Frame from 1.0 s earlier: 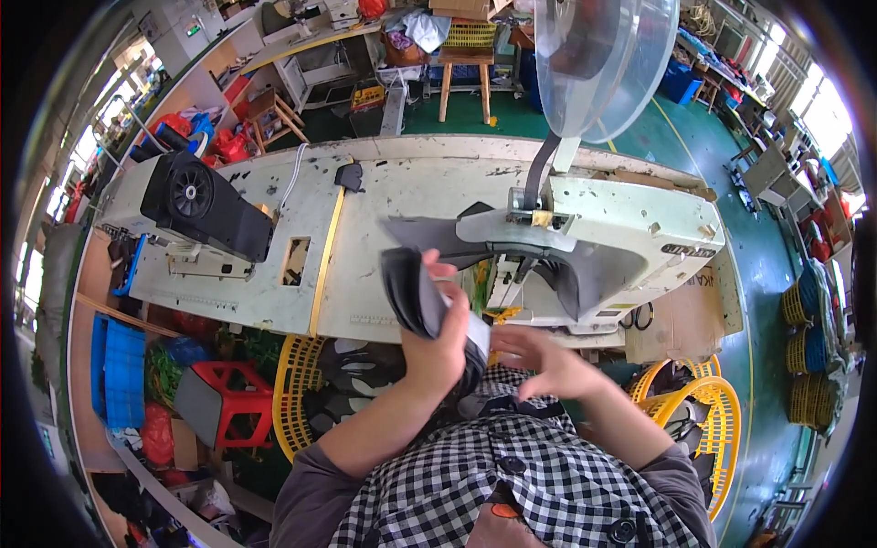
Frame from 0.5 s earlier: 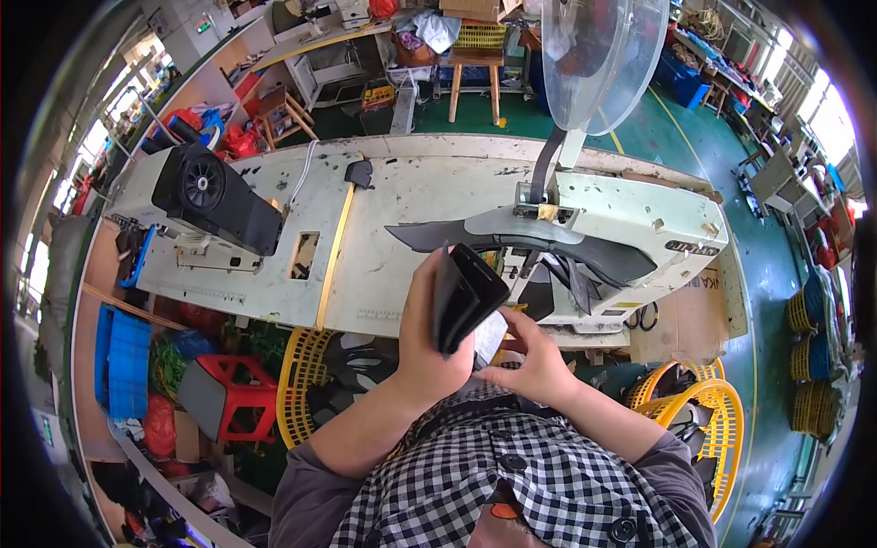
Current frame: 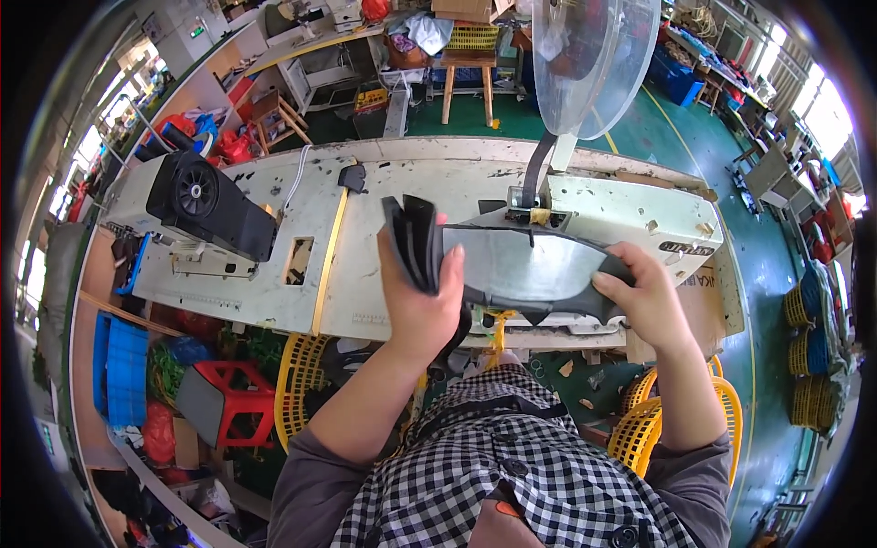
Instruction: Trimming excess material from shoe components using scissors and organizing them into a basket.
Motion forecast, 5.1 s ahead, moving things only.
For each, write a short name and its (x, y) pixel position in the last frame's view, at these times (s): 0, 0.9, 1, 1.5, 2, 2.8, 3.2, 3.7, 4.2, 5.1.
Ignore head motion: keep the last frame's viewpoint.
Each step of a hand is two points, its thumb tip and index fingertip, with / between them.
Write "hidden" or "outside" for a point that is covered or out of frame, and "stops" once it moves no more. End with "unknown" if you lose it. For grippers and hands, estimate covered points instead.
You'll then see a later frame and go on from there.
stack of grey and black shoe uppers: (418, 249) (442, 321) (477, 318) (430, 250) (433, 222) (418, 267) (419, 244) (413, 276) (484, 271) (506, 236)
grey and black shoe upper: (528, 271) (518, 237) (518, 237) hidden hidden hidden hidden hidden hidden hidden
grey and black shoe upper: hidden hidden hidden (535, 281) (516, 249) (534, 237) hidden hidden hidden hidden
grey and black shoe upper: hidden hidden hidden hidden hidden (516, 297) (514, 262) (502, 237) hidden hidden
left hand: (456, 255)/(426, 222) (473, 316)/(457, 263) (471, 317)/(464, 263) (456, 264)/(421, 216) (462, 234)/(436, 216) (450, 267)/(416, 224) (452, 241)/(422, 220) (448, 266)/(420, 247) (443, 252)/(449, 247) (482, 301)/(479, 294)
right hand: (590, 282)/(592, 274) (488, 397)/(515, 327) (485, 396)/(510, 316) (586, 308)/(587, 293) (576, 241)/(569, 242) (575, 335)/(591, 310) (576, 259)/(570, 259) (587, 266)/(605, 248) (585, 298)/(586, 285) (600, 256)/(580, 255)

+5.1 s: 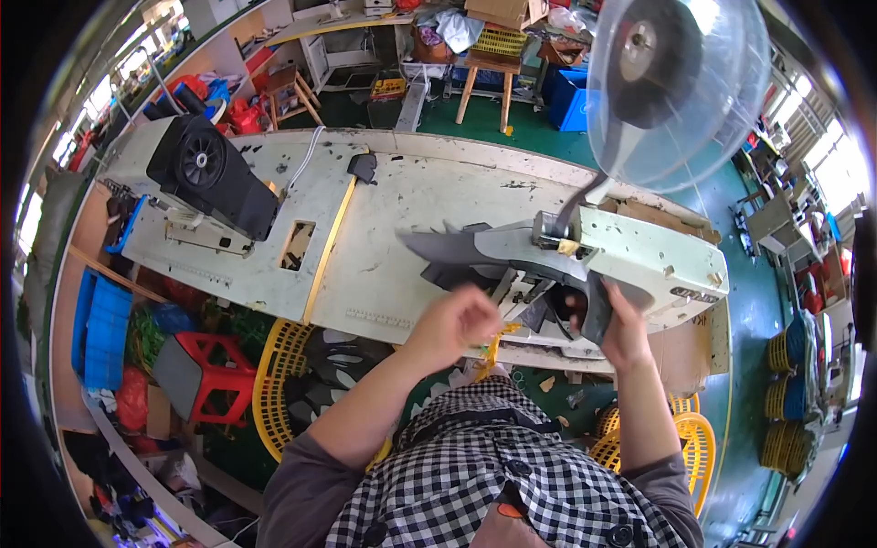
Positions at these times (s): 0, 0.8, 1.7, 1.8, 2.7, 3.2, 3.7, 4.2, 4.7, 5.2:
stack of grey and black shoe uppers: (518, 252) (569, 272) hidden hidden hidden hidden hidden hidden hidden hidden
bundle of grey and black shoe uppers: hidden hidden (330, 427) (330, 427) (328, 419) (337, 412) (312, 434) (333, 392) (342, 373) (350, 367)
left hand: (487, 317)/(484, 307) (440, 248)/(443, 240) (372, 435)/(372, 439) (360, 437)/(358, 441) (359, 417)/(339, 436) (360, 410)/(341, 439) (317, 434)/(322, 432) (392, 428)/(356, 425) (292, 404)/(280, 400) (272, 366)/(277, 355)
right hand: (610, 287)/(590, 283) (588, 251)/(585, 244) (565, 380)/(563, 378) (577, 379)/(576, 377) (561, 385)/(562, 384) (571, 381)/(572, 380) (537, 399)/(539, 396) (369, 404)/(366, 380) (384, 398)/(376, 344) (411, 424)/(381, 346)

